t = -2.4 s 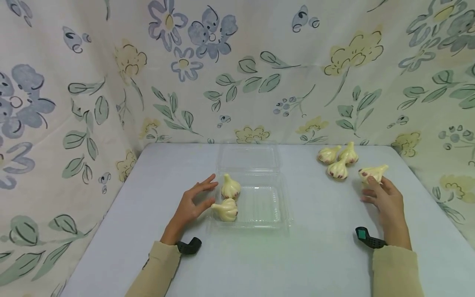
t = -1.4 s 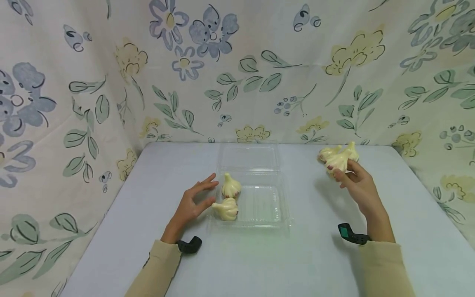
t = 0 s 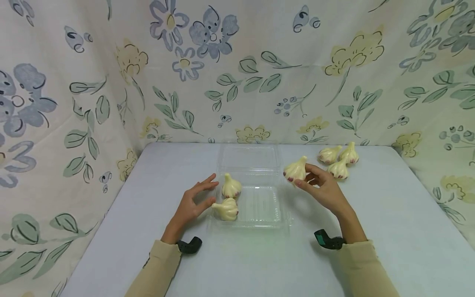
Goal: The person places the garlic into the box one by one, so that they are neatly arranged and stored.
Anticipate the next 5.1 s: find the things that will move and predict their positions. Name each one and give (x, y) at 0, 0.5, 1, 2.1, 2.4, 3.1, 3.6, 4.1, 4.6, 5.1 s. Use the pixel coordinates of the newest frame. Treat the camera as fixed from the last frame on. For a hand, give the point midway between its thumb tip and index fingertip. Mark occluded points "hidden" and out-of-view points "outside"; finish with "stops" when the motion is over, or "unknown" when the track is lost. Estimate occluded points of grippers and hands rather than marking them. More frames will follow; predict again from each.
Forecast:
white garlic bulb: (295, 171) (279, 179) (268, 184) (254, 186) (250, 188) stops
right hand: (297, 175) (280, 183) (270, 188) (255, 188) (250, 190) (251, 192) (250, 192) (251, 190) (252, 187) (261, 180)

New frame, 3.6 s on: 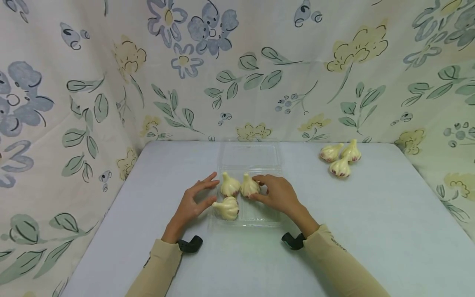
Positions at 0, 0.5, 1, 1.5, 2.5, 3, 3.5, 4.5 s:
right hand: (251, 190) (251, 189) (253, 186) (261, 179) (276, 175) (310, 166) (337, 167) (346, 168)

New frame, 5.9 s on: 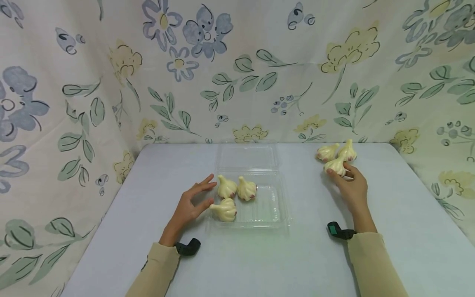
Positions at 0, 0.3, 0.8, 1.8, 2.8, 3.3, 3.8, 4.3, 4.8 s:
white garlic bulb: (335, 167) (328, 165) (312, 164) (287, 170) (251, 203) (249, 208) stops
right hand: (338, 167) (332, 165) (314, 165) (287, 172) (251, 207) stops

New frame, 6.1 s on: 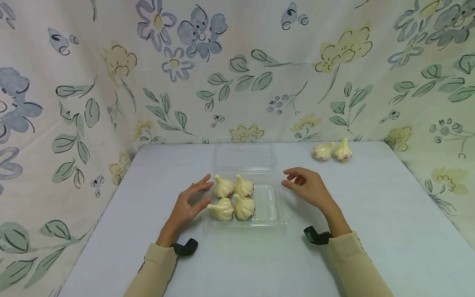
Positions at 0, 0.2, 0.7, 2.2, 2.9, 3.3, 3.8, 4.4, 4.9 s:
white garlic bulb: (322, 152) (322, 152) (322, 152) (322, 152) (322, 152) (320, 151) (320, 152) (320, 162) (318, 165)
right hand: (284, 180) (291, 178) (306, 173) (328, 156) (324, 152) (322, 153) (319, 154) (321, 165) (319, 169)

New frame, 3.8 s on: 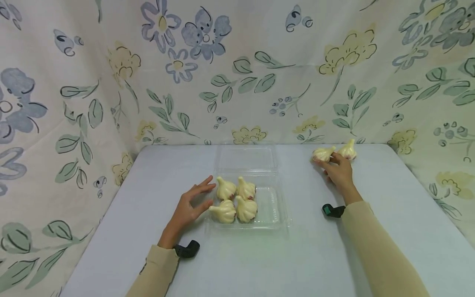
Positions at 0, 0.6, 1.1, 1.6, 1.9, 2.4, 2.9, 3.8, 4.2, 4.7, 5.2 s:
white garlic bulb: (323, 154) (323, 164) (322, 168) (311, 166) (300, 164) (276, 178) (267, 186) (266, 189) stops
right hand: (322, 157) (323, 167) (322, 172) (311, 170) (301, 171) (278, 183) (270, 191) stops

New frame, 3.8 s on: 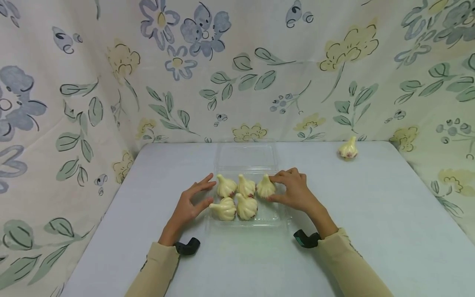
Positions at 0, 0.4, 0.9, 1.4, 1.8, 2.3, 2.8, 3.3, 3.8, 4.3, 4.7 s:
right hand: (267, 190) (268, 190) (268, 191) (267, 190) (268, 188) (274, 177) (305, 166) (321, 169) (337, 166) (348, 165) (355, 156)

